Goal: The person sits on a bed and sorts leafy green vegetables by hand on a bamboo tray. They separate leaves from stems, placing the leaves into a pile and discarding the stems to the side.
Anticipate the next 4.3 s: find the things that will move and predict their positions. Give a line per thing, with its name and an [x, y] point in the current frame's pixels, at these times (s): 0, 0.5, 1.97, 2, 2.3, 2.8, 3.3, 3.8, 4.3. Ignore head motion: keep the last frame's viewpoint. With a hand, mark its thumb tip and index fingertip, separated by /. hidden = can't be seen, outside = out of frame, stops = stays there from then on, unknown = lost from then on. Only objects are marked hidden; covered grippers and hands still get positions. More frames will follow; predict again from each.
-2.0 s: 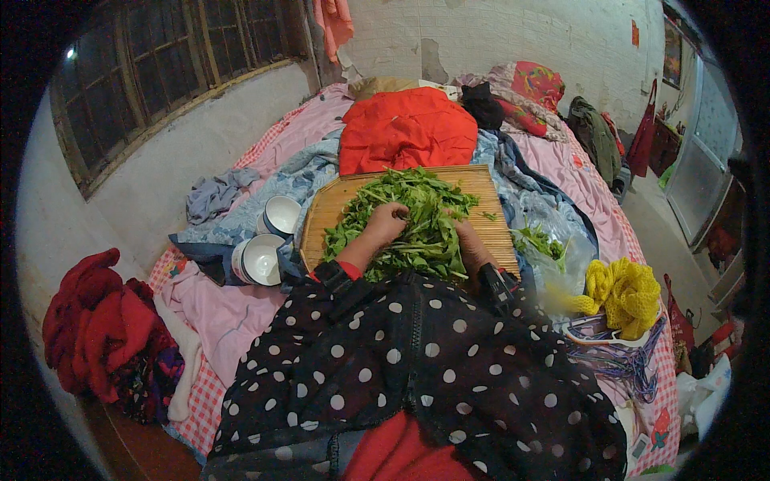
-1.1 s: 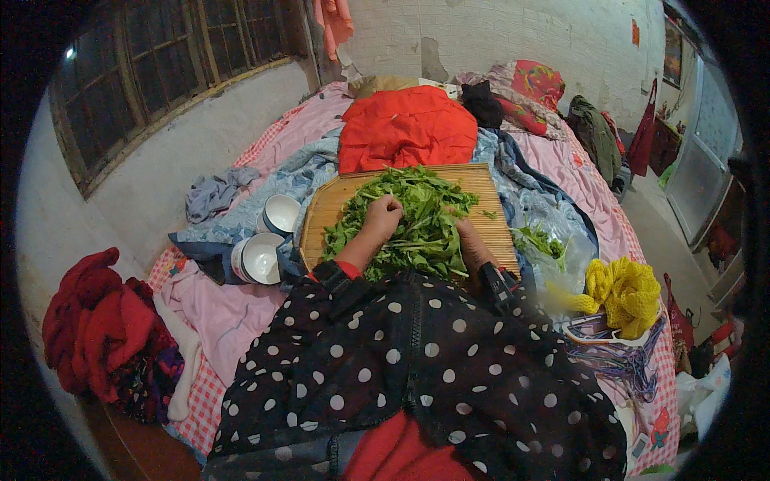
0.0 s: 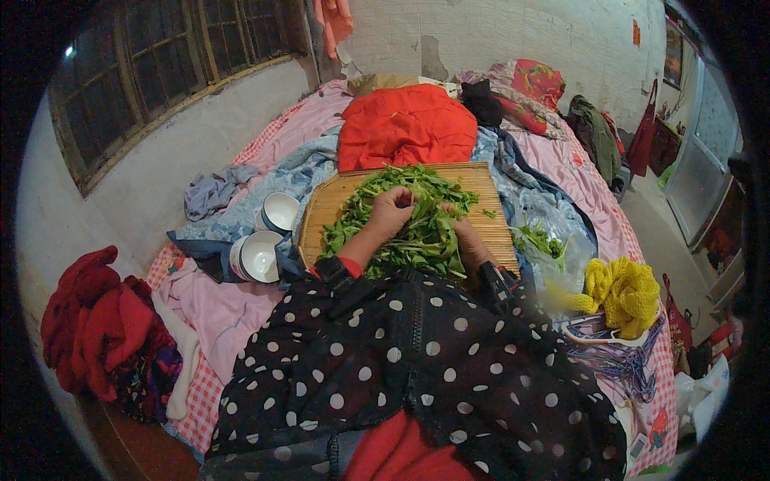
left hand: [413, 208]/[414, 200] [423, 214]/[421, 207] [359, 168]/[357, 170] [363, 168]/[359, 170] [414, 195]/[410, 194] [425, 212]/[426, 206] [392, 202]/[384, 190] [391, 196]/[388, 197] [385, 183]/[375, 178]

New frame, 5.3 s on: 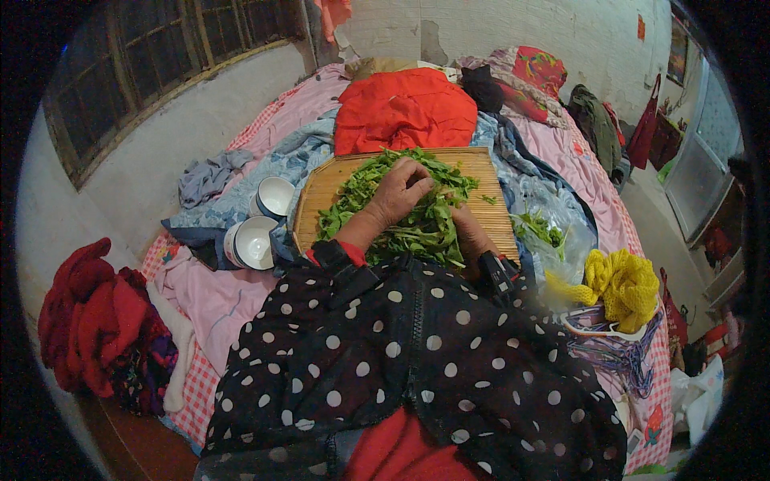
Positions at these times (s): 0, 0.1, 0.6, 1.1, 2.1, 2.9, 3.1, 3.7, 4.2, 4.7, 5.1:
left hand: [430, 182]/[425, 180] [431, 185]/[426, 184] [428, 188]/[427, 191] [399, 190]/[394, 178] [406, 164]/[396, 154] [427, 176]/[430, 181] [408, 171]/[407, 170] [401, 194]/[396, 189] [388, 176]/[386, 173] [415, 181]/[415, 177] [423, 193]/[424, 187]

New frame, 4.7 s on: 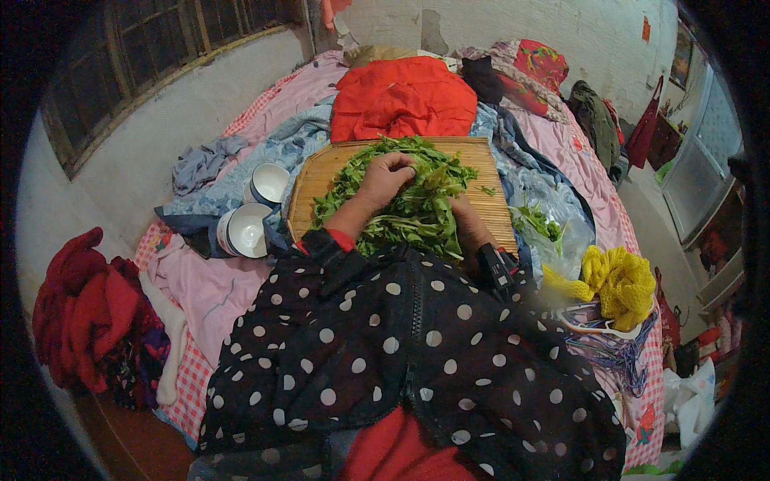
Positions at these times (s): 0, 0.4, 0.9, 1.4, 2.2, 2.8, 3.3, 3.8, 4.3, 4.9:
left hand: [413, 170]/[414, 165] [422, 183]/[422, 176] [401, 173]/[399, 164] [385, 189]/[384, 185] [417, 175]/[414, 172] [412, 166]/[412, 165] [392, 189]/[391, 178] [381, 168]/[379, 165] [415, 165]/[413, 158] [425, 181]/[429, 173]

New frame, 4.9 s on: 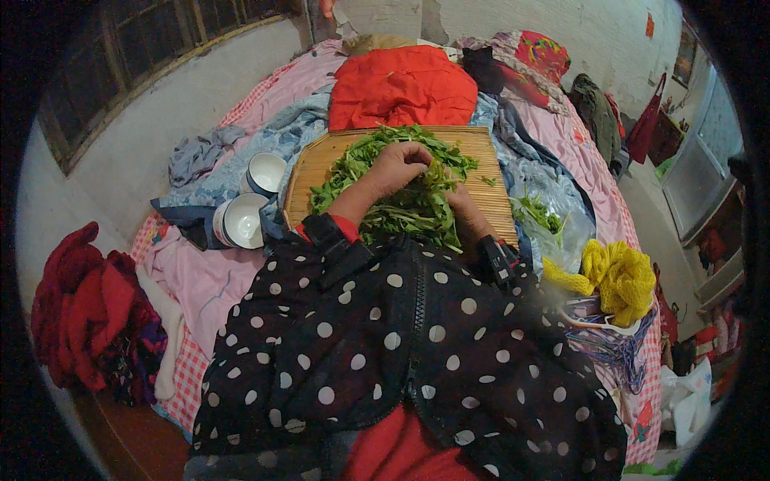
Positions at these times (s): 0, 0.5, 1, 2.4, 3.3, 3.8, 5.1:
bunch of leafy green stalks: [433, 184] [431, 182] [431, 182] [427, 184] [489, 174] [540, 234] [552, 230]
pile of loose leafy greens: [389, 191] [389, 191] [389, 191] [389, 191] [389, 191] [389, 191] [408, 195]
left hand: [424, 170]/[429, 163] [376, 174]/[376, 165] [383, 157]/[379, 151] [407, 164]/[419, 154] [396, 166]/[399, 163] [400, 178]/[403, 173] [403, 193]/[408, 172]
right hand: [432, 189]/[427, 164] [435, 185]/[426, 167] [437, 189]/[427, 168] [430, 187]/[427, 162] [511, 162]/[507, 145] [538, 232]/[547, 237] [450, 188]/[456, 153]

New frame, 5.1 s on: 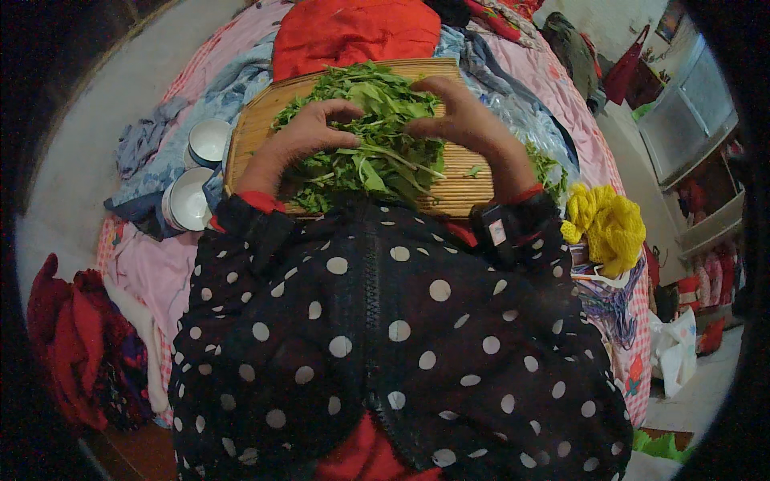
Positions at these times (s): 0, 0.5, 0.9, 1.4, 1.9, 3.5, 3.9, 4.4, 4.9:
pile of loose leafy greens: [367, 139] [357, 144] [365, 140] [356, 126] [350, 120] [355, 126] [350, 110] [345, 114] [350, 128]
left hand: [357, 141]/[362, 116] [330, 77]/[330, 72] [332, 80]/[333, 80] [324, 76]/[329, 78] [318, 83]/[321, 84] [345, 72]/[343, 70] [316, 56]/[306, 46] [310, 87]/[304, 72] [304, 161]/[297, 126]
right hand: [413, 130]/[419, 89] [375, 154]/[365, 128] [368, 124]/[364, 107] [362, 98]/[367, 77] [357, 90]/[360, 75] [377, 76]/[379, 73] [388, 65]/[389, 59] [373, 94]/[374, 67] [377, 107]/[380, 83]

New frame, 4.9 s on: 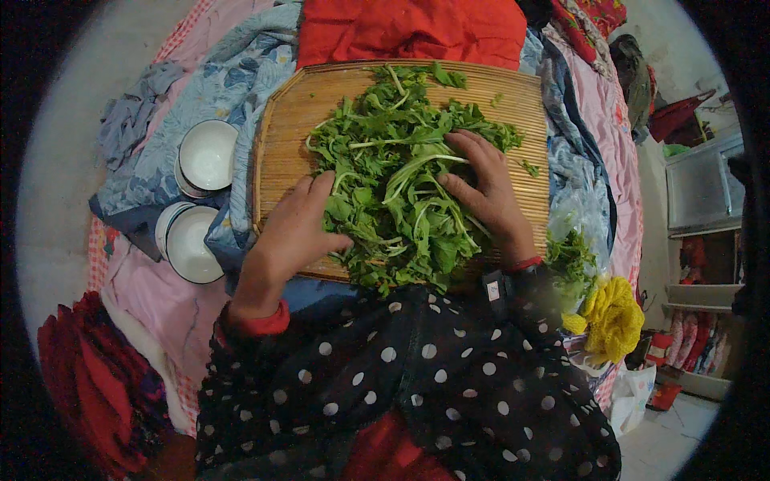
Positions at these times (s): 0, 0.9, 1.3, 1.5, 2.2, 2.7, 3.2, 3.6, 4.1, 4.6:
pile of loose leafy greens: [401, 184] [405, 176] [404, 154] [409, 146] [408, 145] stops
long leafy stalk with pale stem: [415, 166] [415, 166] [430, 136] [435, 123] [444, 120] [457, 130] [518, 124] [452, 153] [425, 135] [403, 141]
left hand: [337, 229]/[331, 175] [365, 276]/[390, 253] [427, 240]/[438, 224] [438, 228]/[447, 209] [454, 236]/[475, 212] [437, 196]/[463, 161] [412, 196]/[452, 154] [431, 155]/[438, 120] [395, 135]/[411, 128] [333, 119]/[355, 131]
right hand: [446, 181]/[456, 139] [455, 171]/[459, 144] [474, 160]/[468, 138] [498, 154]/[488, 134] [555, 163]/[554, 152] [540, 167]/[538, 163] [635, 121]/[626, 113] [489, 103]/[483, 96] [445, 142]/[450, 117] [450, 157]/[458, 133]

